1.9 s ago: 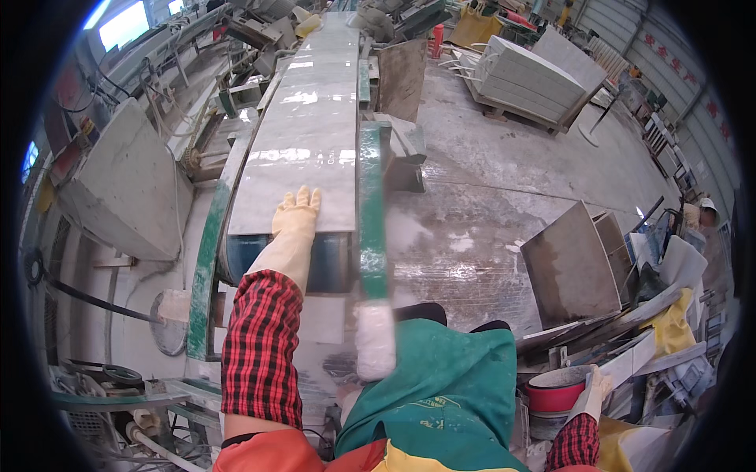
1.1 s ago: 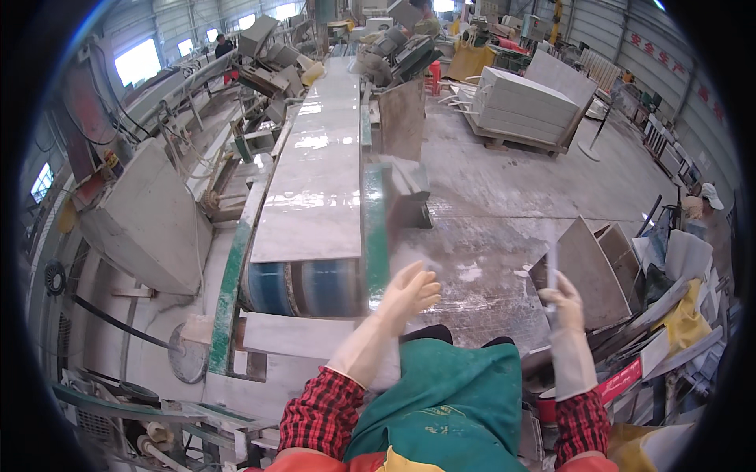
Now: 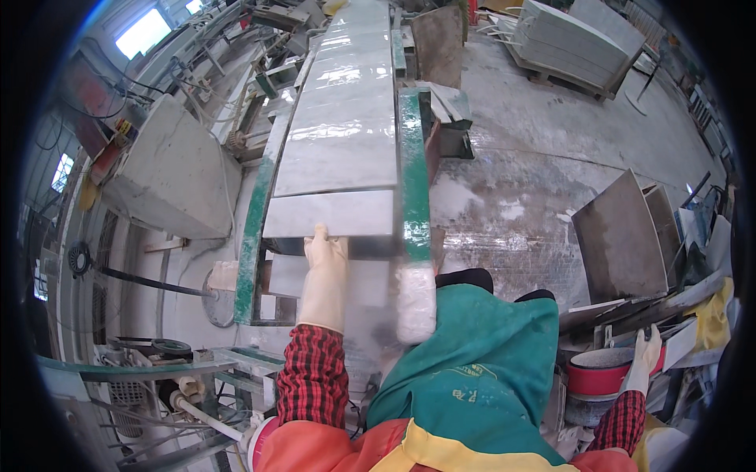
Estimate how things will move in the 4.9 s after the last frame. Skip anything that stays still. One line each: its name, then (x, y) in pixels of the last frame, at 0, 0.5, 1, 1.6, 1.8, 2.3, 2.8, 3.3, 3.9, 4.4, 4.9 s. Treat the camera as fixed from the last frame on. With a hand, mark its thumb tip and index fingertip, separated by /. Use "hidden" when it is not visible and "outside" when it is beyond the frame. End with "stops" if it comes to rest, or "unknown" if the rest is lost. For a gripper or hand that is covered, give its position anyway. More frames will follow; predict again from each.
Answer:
white marble tile: (330, 215) (331, 210) (332, 208) (337, 202) (334, 202) (337, 197) (337, 190) (348, 172) (349, 165) (353, 165) (323, 172)
left hand: (321, 224)/(314, 219) (323, 215)/(318, 213) (326, 213)/(328, 213) (328, 218)/(335, 181) (323, 213)/(333, 175) (334, 194)/(335, 173) (325, 184)/(321, 177) (333, 164)/(326, 159) (329, 165)/(323, 159) (336, 162)/(331, 156) (306, 173)/(305, 165)
right hand: (643, 332)/(654, 324) (637, 352)/(649, 345) (634, 353)/(647, 346) (630, 354)/(645, 346) (643, 353)/(656, 346) unknown

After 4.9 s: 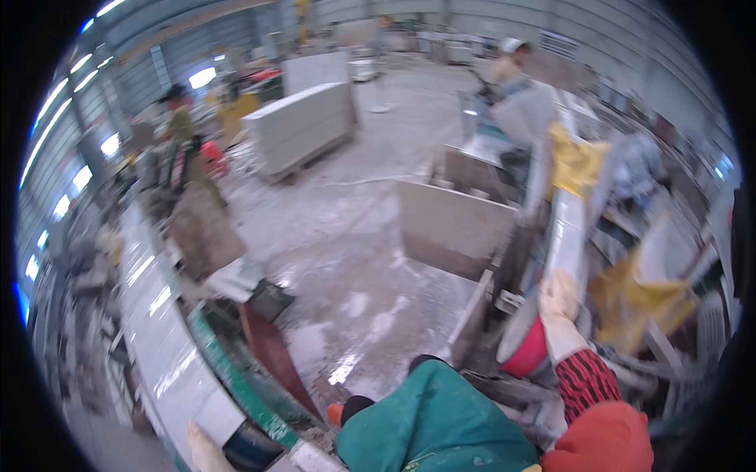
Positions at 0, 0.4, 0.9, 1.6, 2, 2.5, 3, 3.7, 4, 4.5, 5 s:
white marble tile: (563, 256) (567, 255) (571, 250) (577, 231) (423, 254) (236, 456) (230, 448) (228, 443) stops
left hand: (194, 427)/(189, 420) (208, 440)/(195, 419) (205, 433)/(195, 416) (209, 432)/(192, 414) (248, 420)/(224, 411) (243, 449)/(238, 439) (232, 455)/(228, 452) (229, 449)/(230, 445) (230, 447)/(231, 444) (239, 469)/(214, 452) (223, 447)/(206, 425)
right hand: (551, 282)/(557, 276) (555, 284)/(558, 274) (547, 290)/(571, 273) (577, 226)/(574, 232) (447, 286)/(439, 254) (289, 441)/(259, 432) (503, 273)/(502, 254) (538, 281)/(544, 264) (536, 286)/(543, 269) (532, 295)/(540, 276) (530, 302)/(536, 283)

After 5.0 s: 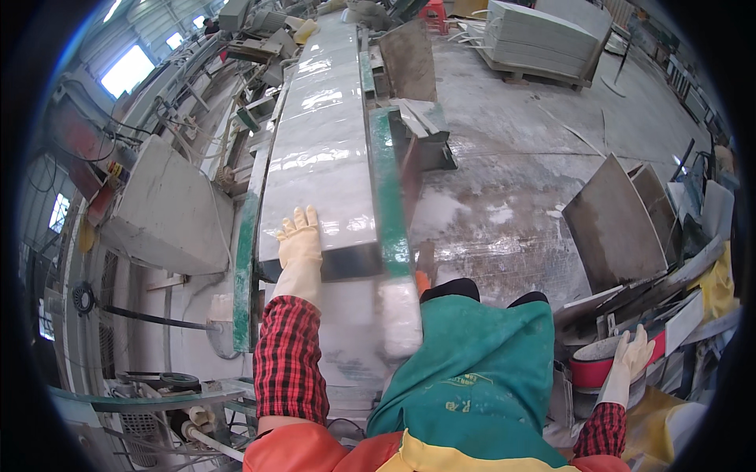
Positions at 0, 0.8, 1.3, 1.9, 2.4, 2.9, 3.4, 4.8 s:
white marble tile: (317, 232) (319, 228) (314, 225) (317, 221) (317, 219) (316, 219) (316, 216) (315, 211)
left hand: (308, 238)/(308, 209) (305, 240)/(308, 204) (299, 248)/(307, 205) (302, 248)/(306, 201) (302, 243)/(307, 200) (300, 242)/(307, 199) (300, 222)/(307, 198) (307, 231)/(305, 194)
right hand: (630, 335)/(643, 326) (644, 327)/(661, 320) (645, 329)/(664, 323) (640, 335)/(661, 327) (640, 335)/(660, 329) (654, 330)/(666, 332) (650, 333)/(663, 333) (639, 340)/(657, 339)

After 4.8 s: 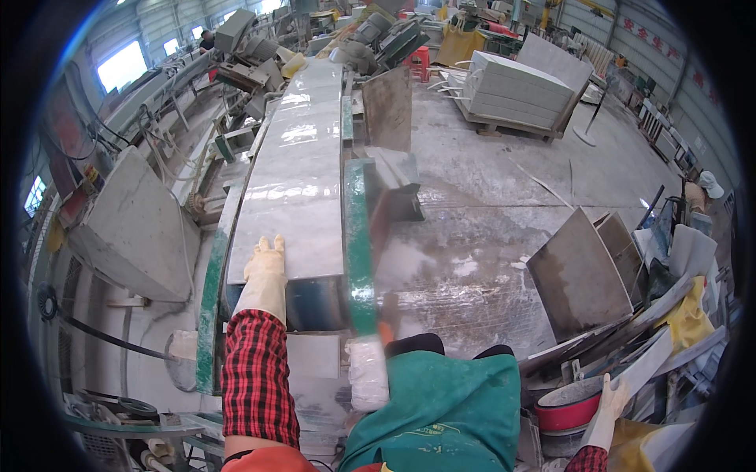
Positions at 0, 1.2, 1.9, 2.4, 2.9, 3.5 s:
white marble tile: (641, 367) hidden (266, 300) (276, 311) (285, 321) (284, 288)
left hand: (276, 277)/(276, 239) (353, 262)/(338, 236) (281, 298)/(293, 297) (268, 316)/(276, 312) (265, 325)/(280, 316) (262, 291)/(276, 287)
right hand: (606, 381)/(625, 378) (577, 284)/(578, 257) (360, 323)/(337, 290) unknown

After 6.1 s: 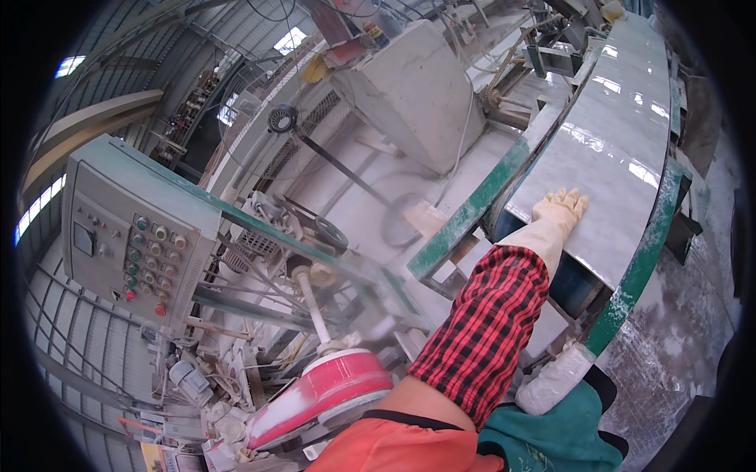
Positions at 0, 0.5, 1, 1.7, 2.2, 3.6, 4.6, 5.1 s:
white marble tile: (572, 231) (573, 230) (575, 229) (571, 219) (574, 217) (600, 212) stops
left hand: (567, 217)/(583, 197) (574, 211)/(578, 193) (565, 211)/(574, 192) (561, 207)/(570, 187) (561, 205)/(563, 182) (658, 338)/(663, 329) (539, 241)/(548, 239) (545, 233)/(549, 231)

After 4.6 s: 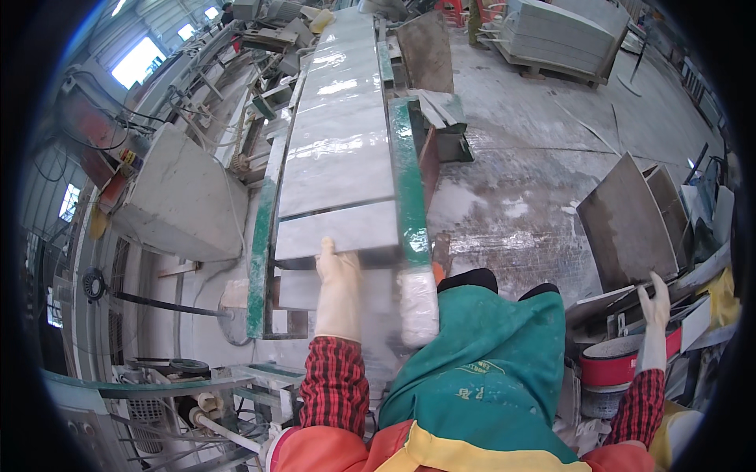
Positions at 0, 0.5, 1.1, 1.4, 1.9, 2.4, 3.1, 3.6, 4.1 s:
white marble tile: (337, 231) (334, 227) (336, 223) (336, 222) (334, 218) (334, 221) (331, 213) (332, 208) (332, 205)
left hand: (322, 239)/(329, 233) (324, 231)/(327, 228) (321, 224)/(330, 225) (318, 220)/(333, 226) (316, 220)/(329, 221) (328, 242)/(320, 245) (327, 233)/(332, 190) (324, 224)/(333, 187) (328, 215)/(334, 185)
right hand: (643, 289)/(653, 273) (651, 334)/(662, 327) (644, 340)/(657, 330) (642, 344)/(655, 333) (638, 345)/(652, 335) (650, 338)/(664, 332) (663, 329)/(677, 332) (659, 333)/(675, 335) (655, 336)/(673, 335)

